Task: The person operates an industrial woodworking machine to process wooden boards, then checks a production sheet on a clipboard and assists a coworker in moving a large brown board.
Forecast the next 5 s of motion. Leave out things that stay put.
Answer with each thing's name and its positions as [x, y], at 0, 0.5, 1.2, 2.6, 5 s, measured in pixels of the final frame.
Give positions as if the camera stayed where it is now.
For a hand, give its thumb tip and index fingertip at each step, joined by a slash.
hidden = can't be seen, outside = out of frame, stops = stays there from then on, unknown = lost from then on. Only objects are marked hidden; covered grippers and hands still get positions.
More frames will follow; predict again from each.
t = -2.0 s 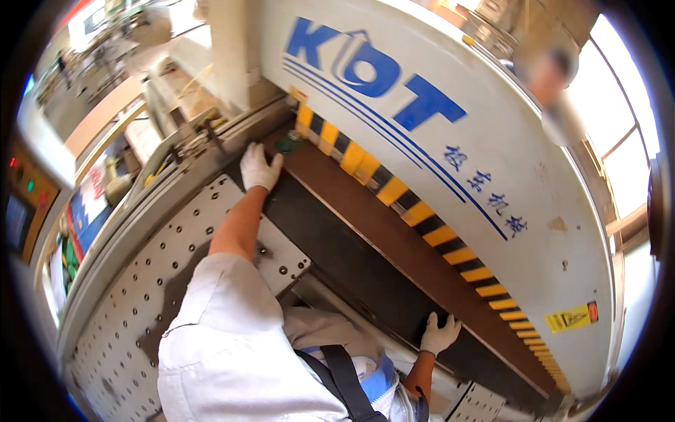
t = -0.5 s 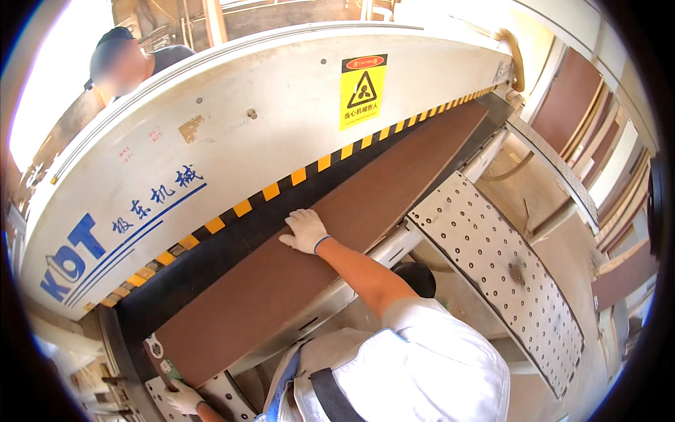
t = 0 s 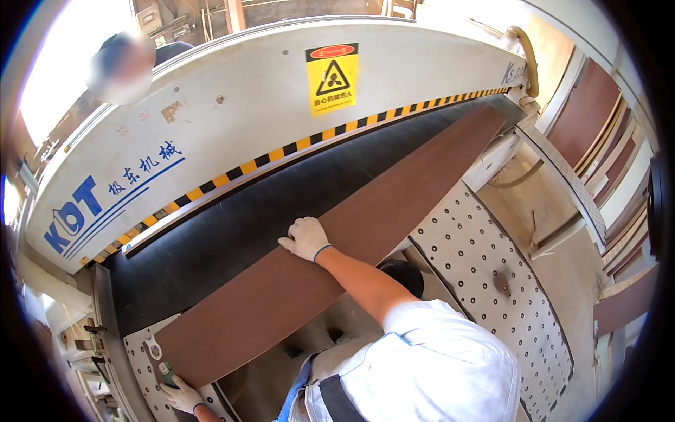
long brown board: [343, 241] [332, 253] [343, 253] [273, 230] [297, 162]
left hand: [172, 375]/[159, 384] [171, 369]/[156, 376] [203, 389]/[183, 390] [202, 277]/[180, 276] unknown
right hand: [283, 241]/[294, 235] [298, 310]/[305, 278] [314, 335]/[308, 301] [352, 191]/[371, 177] [304, 156]/[314, 153]

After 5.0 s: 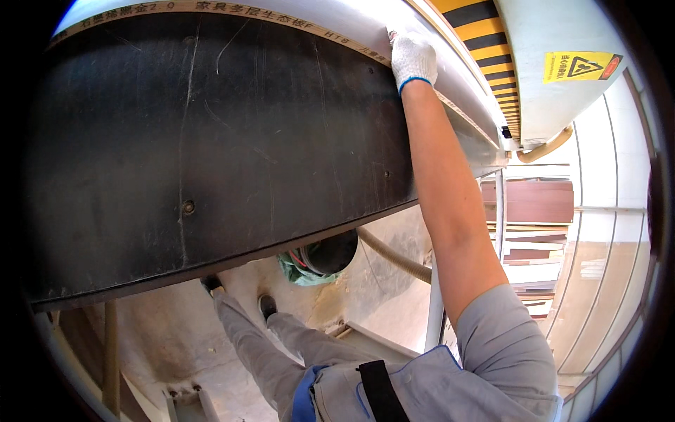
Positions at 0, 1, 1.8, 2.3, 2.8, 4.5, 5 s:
long brown board: [364, 26] outside outside outside outside [195, 0] outside
right hand: [389, 31]/[395, 39] [393, 25]/[400, 32] [410, 28]/[411, 32] [409, 17]/[413, 23] [400, 20]/[407, 22] [345, 22]/[359, 29] [339, 3]/[368, 18]

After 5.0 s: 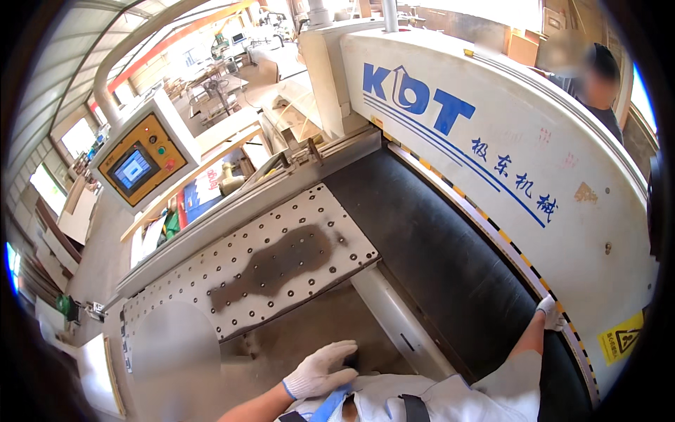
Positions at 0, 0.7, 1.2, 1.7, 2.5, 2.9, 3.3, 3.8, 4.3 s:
long brown board: [506, 253] [482, 209] [475, 206] [475, 206] [475, 206] [475, 204] [478, 208] [511, 253] [517, 264]
left hand: [353, 372]/[353, 346] [224, 206]/[213, 193] [153, 184]/[146, 181] [151, 187]/[146, 182] [150, 185]/[145, 180] [148, 187]/[143, 183] [161, 178]/[156, 171] [164, 169]/[158, 155] [161, 169]/[159, 152]
right hand: [551, 291]/[561, 307] [530, 274]/[540, 295] [531, 273]/[546, 292] [532, 273]/[543, 290] [527, 276]/[541, 292] [527, 275]/[540, 292] [529, 277]/[542, 294] [521, 277]/[531, 293] [517, 281]/[535, 293]

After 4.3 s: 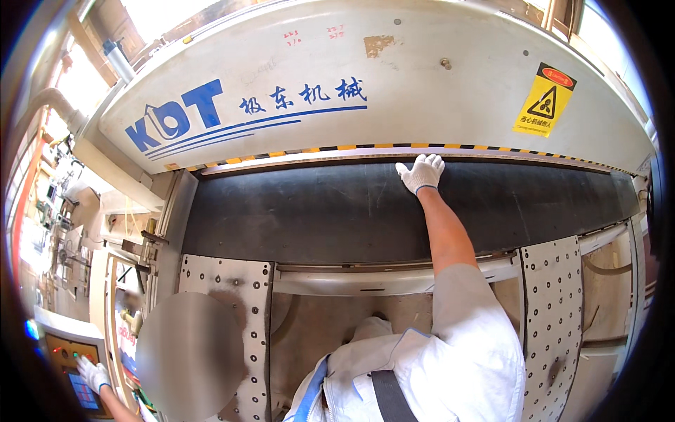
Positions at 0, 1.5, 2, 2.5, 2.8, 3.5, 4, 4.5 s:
left hand: [94, 369]/[80, 357] [347, 393]/[321, 384] outside unknown
right hand: [398, 165]/[424, 157] [392, 166]/[417, 160] [389, 173]/[413, 159] [284, 304]/[283, 287] unknown

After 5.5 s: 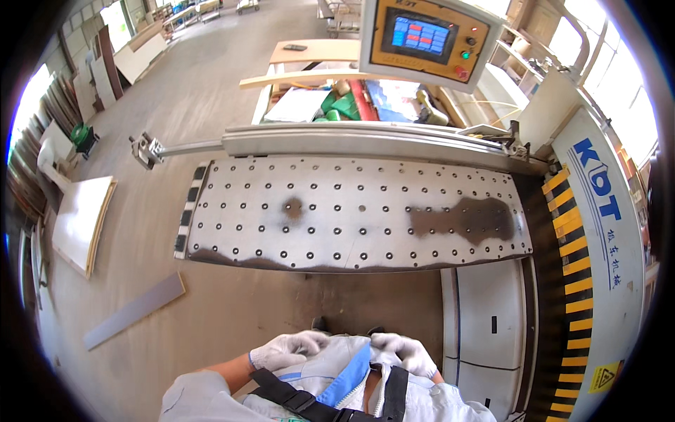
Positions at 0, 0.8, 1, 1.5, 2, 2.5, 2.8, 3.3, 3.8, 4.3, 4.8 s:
clipboard with paper sheets: [296, 105] [296, 105] [296, 105] [296, 105] [296, 105] [296, 105] [296, 105] [296, 105] [298, 107] [299, 106] [289, 171]
left hand: [312, 355]/[317, 354] [370, 388]/[366, 389] [381, 377]/[376, 379] [425, 320]/[418, 318] [421, 273]/[420, 263] [416, 235]/[413, 216] [418, 233]/[414, 216] [390, 201]/[385, 190] [281, 122]/[281, 117] [291, 100]/[291, 101] [262, 195]/[266, 191]
right hand: [388, 360]/[385, 358] [426, 343]/[430, 345] [427, 337]/[433, 336] [457, 349]/[444, 324] [459, 306]/[451, 306] [442, 284]/[441, 282] [446, 275]/[456, 265] [430, 266]/[440, 254] [430, 260]/[443, 253] [431, 260]/[446, 253] [430, 226]/[445, 220]

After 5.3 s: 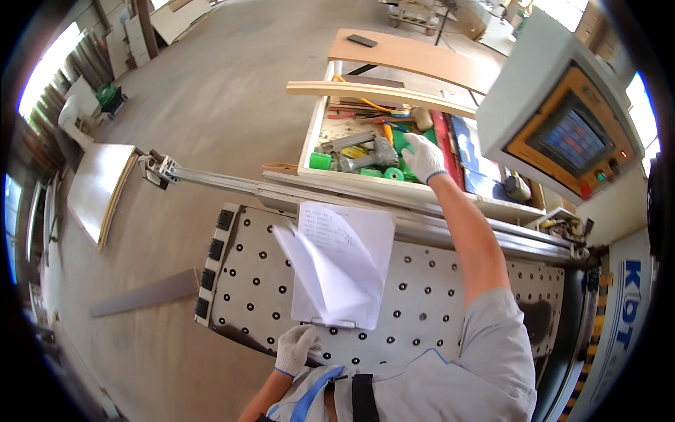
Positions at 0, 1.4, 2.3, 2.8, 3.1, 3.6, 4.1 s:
red, white and blue pen: hidden [357, 276] [355, 291] stops
left hand: [312, 333]/[315, 332] [295, 311]/[287, 292] [292, 328]/[284, 312] [288, 330]/[279, 316] stops
right hand: [406, 150]/[407, 138] [360, 284]/[365, 283] [436, 344]/[450, 338] [430, 346]/[441, 339] stops

